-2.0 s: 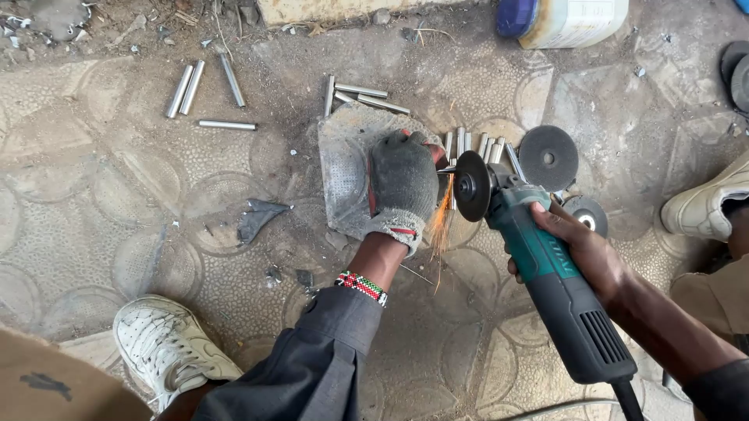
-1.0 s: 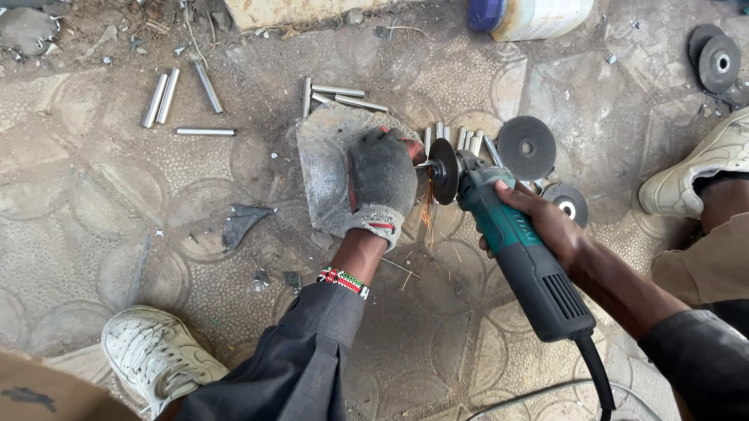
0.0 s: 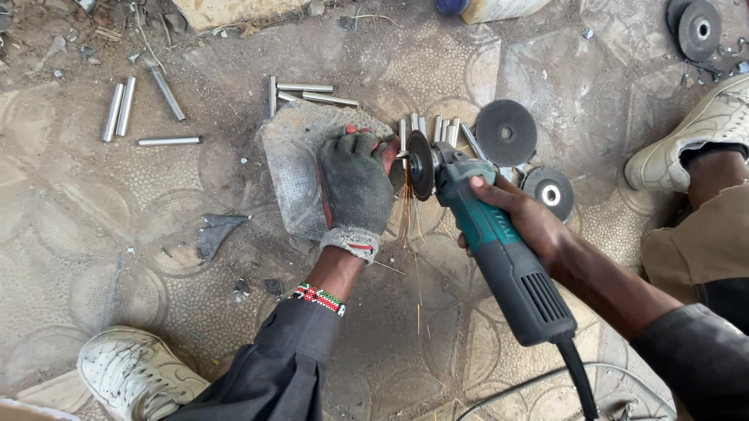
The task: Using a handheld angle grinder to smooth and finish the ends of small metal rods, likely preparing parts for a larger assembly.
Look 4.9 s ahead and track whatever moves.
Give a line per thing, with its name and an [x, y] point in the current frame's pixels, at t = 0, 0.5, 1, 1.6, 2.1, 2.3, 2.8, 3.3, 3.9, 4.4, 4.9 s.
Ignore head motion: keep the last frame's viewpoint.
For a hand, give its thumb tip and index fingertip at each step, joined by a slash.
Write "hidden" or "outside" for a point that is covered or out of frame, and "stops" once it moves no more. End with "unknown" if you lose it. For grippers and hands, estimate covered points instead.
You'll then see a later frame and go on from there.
teal angle grinder: [494, 237] [606, 296] [639, 295] [630, 288] [579, 272] [559, 266] [563, 266] [517, 252] [506, 262] [507, 256] [500, 251]
small steel rod: [400, 156] [396, 153] [366, 145] [393, 186] [398, 156] [393, 162] [393, 156] [396, 161] stops
left hand: [396, 143]/[384, 149] [371, 164]/[390, 132] [360, 160]/[358, 107] [385, 157]/[399, 167] [347, 147]/[352, 141] [332, 149]/[338, 138] [370, 158]/[389, 147] [376, 160]/[381, 161] [380, 161]/[380, 160] [392, 153]/[383, 162] [382, 161]/[386, 159]
right hand: [469, 182]/[471, 175] [559, 202]/[543, 218] [596, 203]/[567, 220] [605, 193]/[562, 209] [574, 195]/[540, 201] [551, 191]/[524, 194] [549, 189]/[521, 194] [495, 189]/[484, 175] [482, 198]/[476, 194] [484, 192]/[476, 186] [474, 189]/[471, 183]

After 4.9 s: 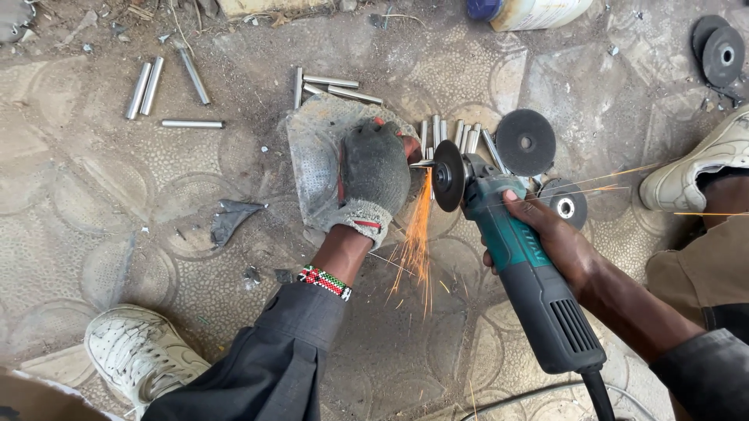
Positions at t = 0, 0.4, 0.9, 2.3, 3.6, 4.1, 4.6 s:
teal angle grinder: [523, 260] [523, 255] [514, 250] [519, 256] [582, 288] [669, 296] [660, 296]
small steel rod: [421, 165] [422, 163] [421, 165] [422, 159] [422, 158] [493, 144] [462, 175]
left hand: [410, 160]/[414, 158] [410, 164]/[412, 149] [416, 163]/[409, 157] [407, 162]/[426, 140] [396, 165]/[422, 137] [475, 155]/[478, 120] [321, 90]/[337, 69]
right hand: [504, 195]/[497, 189] [501, 195]/[497, 192] [497, 195]/[497, 193] [501, 190]/[494, 186] [554, 206]/[538, 200] [675, 212]/[620, 245] [638, 228]/[582, 264]

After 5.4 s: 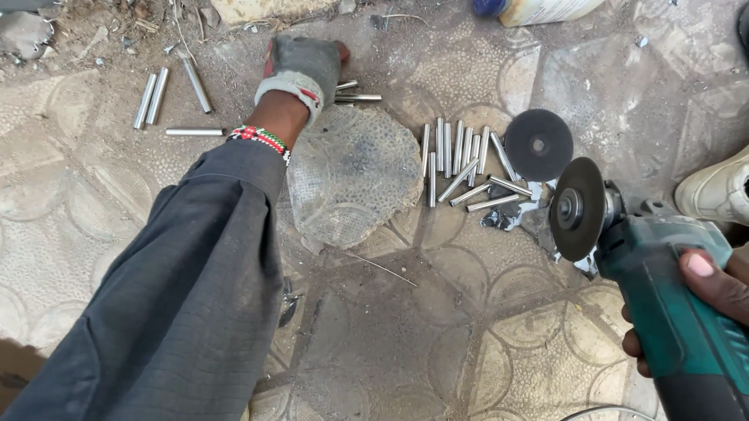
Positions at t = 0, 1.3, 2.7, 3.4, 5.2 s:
teal angle grinder: [679, 327] [617, 298] [531, 281] [524, 284] [517, 274]
small steel rod: [345, 85] [408, 147] [399, 153] [385, 161] [384, 159]
left hand: [313, 87]/[333, 78] [359, 156]/[382, 148] [336, 124]/[352, 120] [393, 145]/[405, 149] [345, 135]/[345, 141]
right hand: [696, 226]/[623, 268] [625, 224]/[589, 223] [511, 216]/[497, 210] [492, 211]/[495, 206] [493, 206]/[484, 200]

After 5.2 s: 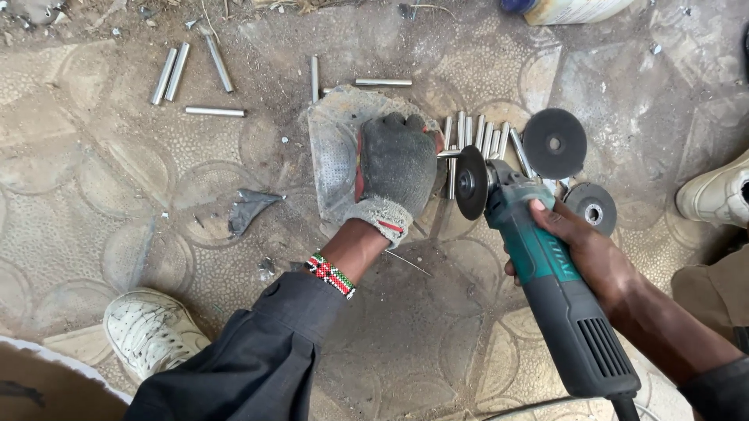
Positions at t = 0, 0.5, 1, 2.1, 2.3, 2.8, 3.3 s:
teal angle grinder: [552, 271] [554, 271] [554, 268] [556, 253] [563, 246] [572, 275] [560, 281]
left hand: [382, 127]/[384, 133] [384, 128]/[383, 137] [383, 141]/[379, 139] [412, 157]/[421, 160] [414, 160]/[425, 158] [442, 166]/[441, 142] [414, 160]/[441, 150]
right hand: [536, 204]/[518, 199] [534, 205]/[518, 196] [533, 202]/[519, 201] [537, 188]/[516, 199] [545, 180]/[525, 185] [556, 204]/[540, 204] [542, 213]/[522, 205]

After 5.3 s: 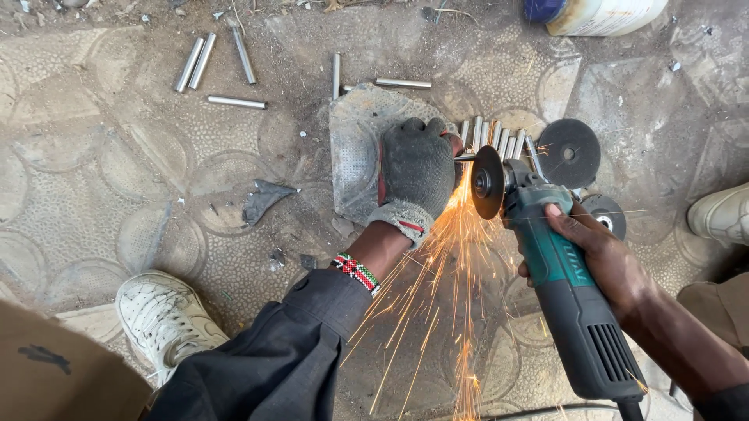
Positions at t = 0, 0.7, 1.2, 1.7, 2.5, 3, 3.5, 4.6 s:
left hand: [432, 165]/[444, 164] [417, 159]/[428, 155] [434, 164]/[453, 159] [442, 164]/[455, 162] [439, 166]/[450, 164] [442, 164]/[450, 162] [443, 165]/[450, 162] [444, 164]/[457, 162]

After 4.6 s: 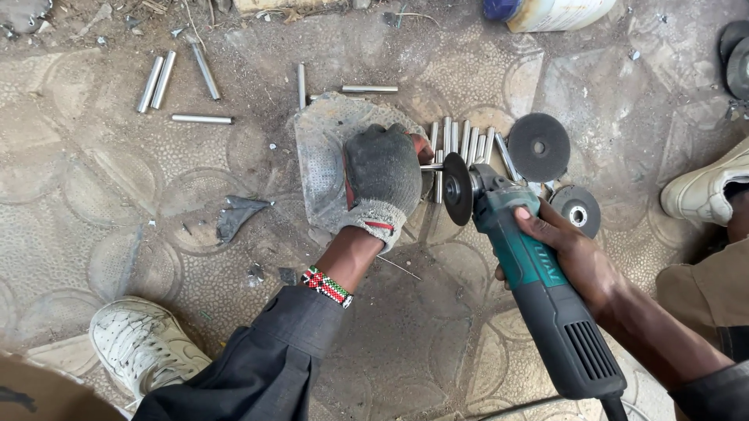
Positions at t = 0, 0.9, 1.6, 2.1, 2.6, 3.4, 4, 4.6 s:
teal angle grinder: [538, 275] [528, 265] outside outside outside hidden hidden hidden
small steel rod: [431, 167] [431, 165] hidden hidden [455, 199] [641, 104] outside hidden
left hand: [413, 170]/[425, 167] [415, 168]/[421, 157] [426, 187]/[445, 164] [427, 188]/[447, 180] [434, 250]/[447, 195] [626, 106]/[685, 27] unknown
right hand: [518, 213]/[503, 198] [496, 216]/[499, 200] outside outside outside unknown

